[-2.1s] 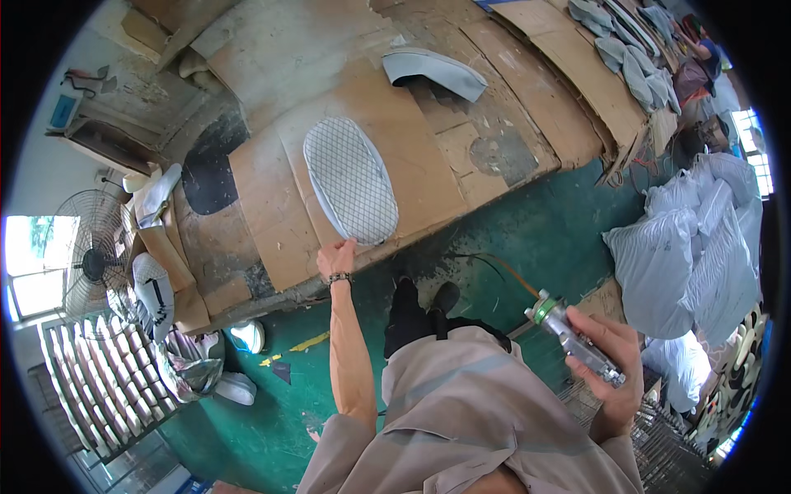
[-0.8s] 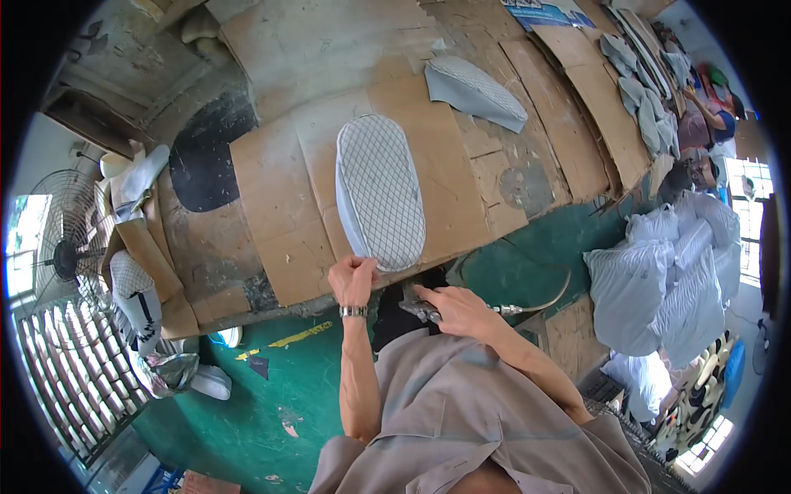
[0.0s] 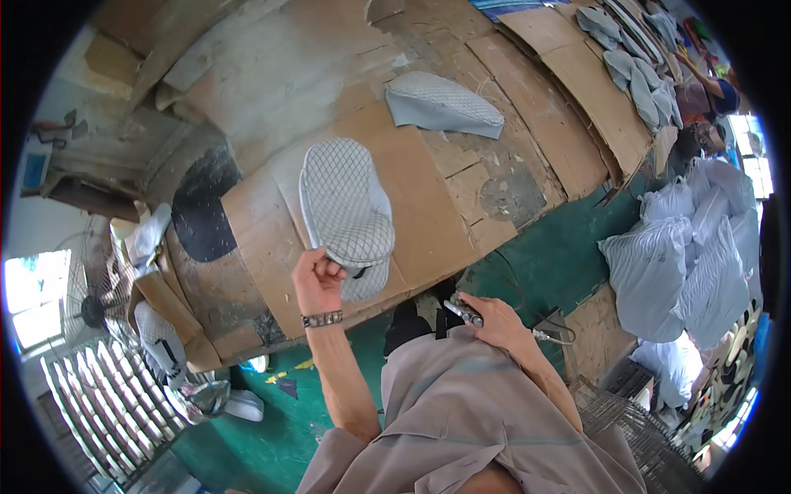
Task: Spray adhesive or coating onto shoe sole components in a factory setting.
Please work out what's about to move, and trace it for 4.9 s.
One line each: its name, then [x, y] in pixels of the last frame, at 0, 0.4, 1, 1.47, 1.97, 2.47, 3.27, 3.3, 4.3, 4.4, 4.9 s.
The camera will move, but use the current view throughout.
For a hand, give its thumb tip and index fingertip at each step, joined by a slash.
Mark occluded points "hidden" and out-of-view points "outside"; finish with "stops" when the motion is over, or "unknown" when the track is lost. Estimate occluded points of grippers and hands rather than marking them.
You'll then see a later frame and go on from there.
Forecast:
metal spray gun with green collar: [465, 311] [489, 301] [521, 296] [524, 270] [501, 289] [435, 326] [458, 355] [457, 353] [438, 435] [420, 448] [406, 463]
grey quilted cover: [346, 204] [387, 56] [498, 91] stops
grey quilted cover: [366, 282] [366, 282] [366, 282] [366, 282] [366, 282] [366, 282] [347, 250] [348, 249] stops
left hand: [319, 242]/[316, 260] [354, 23]/[359, 23] [510, 178]/[501, 167] [357, 210]/[338, 184] [360, 222]/[330, 197] [377, 276]/[331, 273] [346, 209]/[327, 190] [342, 208]/[324, 189] [415, 288]/[388, 257] [416, 287]/[388, 256] [403, 316]/[402, 297]
right hand: [471, 321]/[463, 293] [495, 311]/[490, 285] [525, 310]/[524, 285] [531, 280]/[524, 255] [503, 306]/[502, 263] [433, 340]/[432, 299] [455, 365]/[457, 330] [455, 364]/[458, 329] [433, 466]/[443, 404] [413, 482]/[424, 416] [404, 475]/[411, 435]

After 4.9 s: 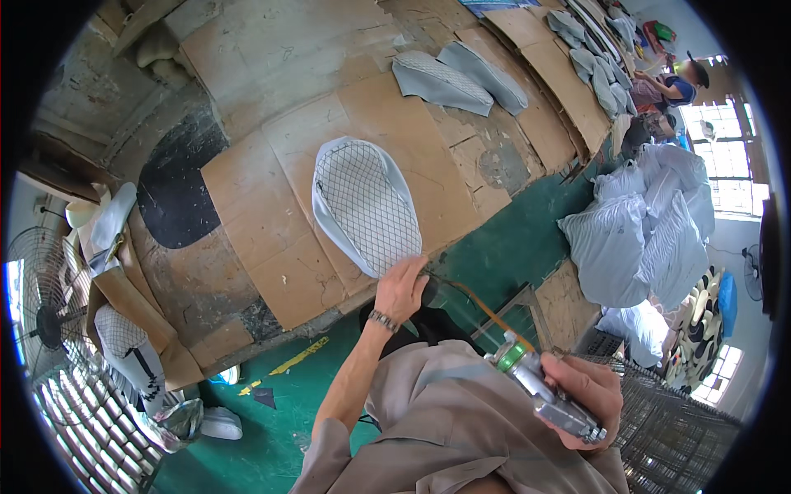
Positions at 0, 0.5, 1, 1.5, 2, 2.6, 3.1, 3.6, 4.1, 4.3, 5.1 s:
metal spray gun with green collar: [546, 389] [566, 377] [588, 367] [589, 379] [598, 380] [615, 355] [604, 341] [597, 338] [587, 339] [585, 341] [583, 362]
grey quilted cover: [367, 206] [367, 206] [367, 206] [367, 206] [367, 206] [367, 206] [360, 204] [361, 198] [438, 68] [474, 94] [486, 118]
left hand: [426, 280]/[423, 260] [353, 344]/[349, 342] [361, 347]/[362, 345] [373, 356]/[372, 354] [371, 347]/[369, 343] [358, 263]/[350, 271] [367, 266]/[360, 273] [352, 240]/[351, 248] [500, 53]/[495, 59] [518, 154]/[504, 140] [416, 245]/[392, 222]
right hand: [541, 409]/[550, 351] [559, 402]/[562, 354] [588, 393]/[587, 337] [588, 392]/[587, 362] [595, 390]/[596, 364] [609, 375]/[613, 339] [600, 355]/[605, 318] [594, 358]/[601, 313] [578, 354]/[593, 318] [575, 357]/[589, 319] [581, 392]/[584, 328]

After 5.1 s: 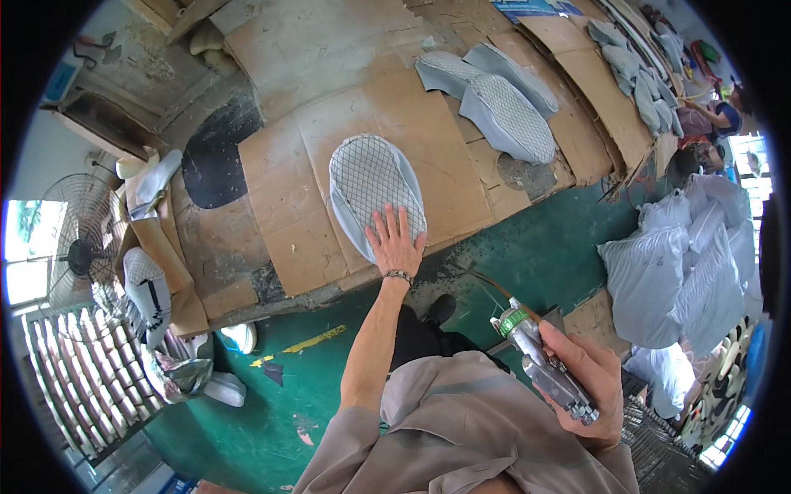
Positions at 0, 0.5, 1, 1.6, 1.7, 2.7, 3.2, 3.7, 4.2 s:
metal spray gun with green collar: [544, 364] [494, 374] [490, 392] [532, 413] [534, 412] [576, 421] [591, 411] [605, 390] [600, 387]
left hand: [422, 234]/[400, 208] [423, 240]/[403, 214] [374, 312]/[375, 311] [358, 334]/[358, 335] [359, 332]/[360, 333] [377, 351]/[379, 351] [368, 297]/[369, 294] [371, 258]/[365, 265] [369, 254]/[368, 260]
right hand: [538, 406]/[549, 319] [486, 398]/[493, 331] [480, 430]/[507, 340] [530, 418]/[541, 372] [532, 420]/[544, 373] [573, 427]/[579, 394] [586, 426]/[593, 392] [596, 410]/[606, 369] [594, 411]/[604, 360]

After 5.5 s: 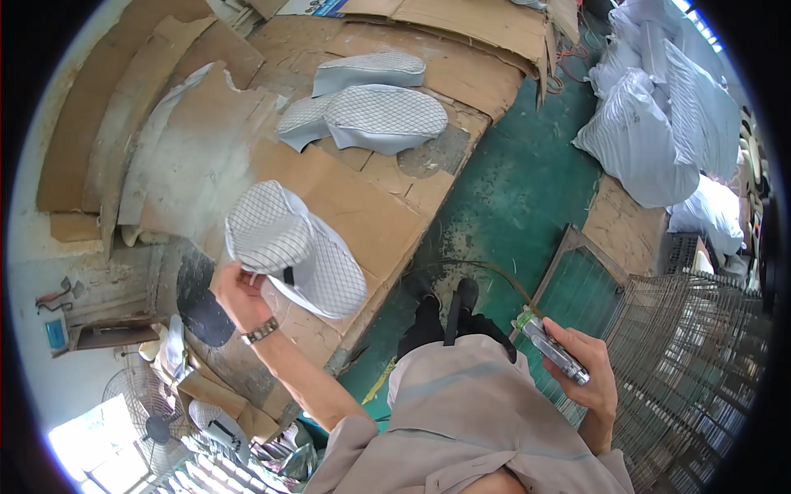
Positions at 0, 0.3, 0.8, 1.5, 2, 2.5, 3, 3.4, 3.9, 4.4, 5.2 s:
metal spray gun with green collar: [550, 347] [534, 340] [566, 305] [533, 280] [513, 312] [445, 405] [345, 474] [369, 464] [447, 463] [500, 449] [544, 438]
grey quilted cover: [269, 228] [296, 130] [431, 53] [445, 91] stops
left hand: [237, 258]/[245, 256] [232, 127]/[240, 124] [445, 82]/[439, 87] [383, 282]/[344, 272] [374, 303]/[346, 273] [391, 296]/[353, 272] [389, 291]/[362, 268] [400, 294]/[359, 269] [392, 340]/[385, 329] [411, 394]/[414, 392] [417, 375]/[414, 371]
right hand: [547, 368]/[547, 320] [533, 360]/[534, 312] [561, 325]/[564, 280] [542, 297]/[519, 256] [518, 327]/[499, 288] [481, 427]/[419, 378] [366, 482]/[322, 443] [382, 478]/[354, 445] [459, 470]/[434, 441] [511, 470]/[492, 429] [550, 440]/[534, 417]

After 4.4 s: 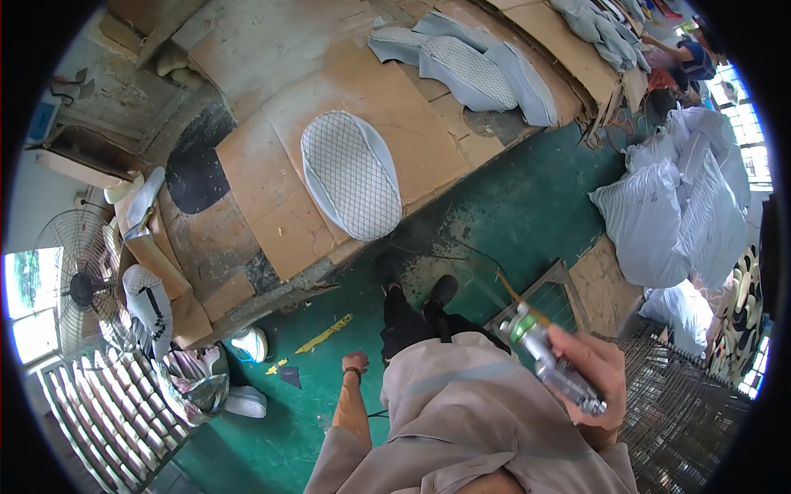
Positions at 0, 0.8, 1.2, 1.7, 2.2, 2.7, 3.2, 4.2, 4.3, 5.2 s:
metal spray gun with green collar: [550, 361] [575, 374] [583, 370] [569, 352] [481, 312] [516, 334] [599, 297] [601, 267] [601, 267] [564, 263]
grey quilted cover: [351, 175] [351, 175] [351, 175] [351, 175] [352, 174] [352, 175] [351, 176] [379, 35] [389, 28] [454, 110]
grey quilted cover: hidden hidden hidden hidden hidden hidden hidden [384, 151] [384, 151] [334, 181]
left hand: [363, 350]/[367, 350] [379, 331]/[376, 327] [378, 328]/[375, 325] [352, 242]/[353, 242] [361, 235]/[359, 238] [362, 237]/[359, 243] [353, 239]/[350, 247] [326, 16]/[335, 13] [338, 7]/[347, 4] [323, 133]/[305, 121]
right hand: [553, 397]/[550, 329] [576, 383]/[574, 342] [582, 385]/[582, 340] [565, 373]/[566, 323] [466, 354]/[467, 270] [496, 366]/[530, 283] [593, 337]/[593, 275] [603, 293]/[604, 236] [602, 292]/[603, 236] [561, 282]/[559, 233]

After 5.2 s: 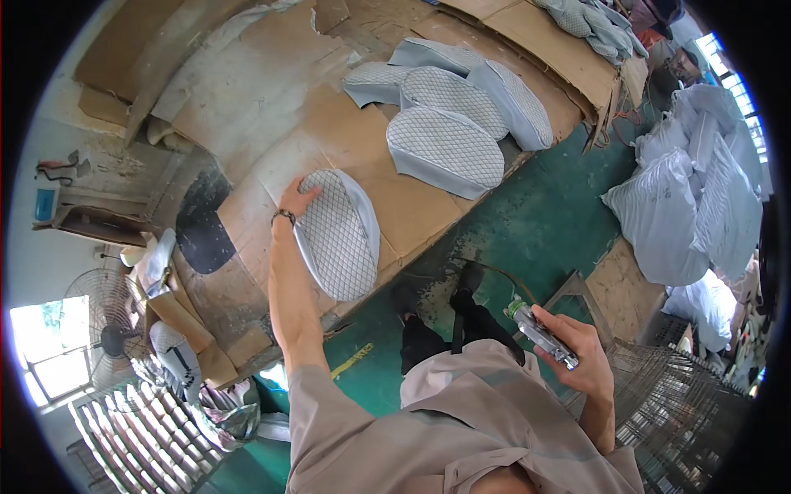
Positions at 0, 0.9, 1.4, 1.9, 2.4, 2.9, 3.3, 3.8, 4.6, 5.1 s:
metal spray gun with green collar: [543, 335] [481, 340] [433, 345] [398, 375] [400, 366] [386, 382] [338, 403] [382, 409] [488, 437] [537, 417]
left hand: [320, 188]/[302, 175] [303, 204]/[282, 191] [361, 221]/[344, 201] [305, 205]/[282, 198] [316, 207]/[300, 195] [386, 260]/[359, 239] [379, 264]/[360, 246] [377, 338]/[376, 338] [388, 345]/[390, 344] [398, 371]/[400, 372]
right hand: [540, 351]/[538, 306] [482, 357]/[474, 311] [446, 363]/[419, 316] [403, 393]/[388, 341] [411, 384]/[387, 330] [401, 411]/[376, 344] [347, 425]/[324, 366] [382, 428]/[381, 377] [489, 450]/[480, 412] [530, 438]/[527, 404]

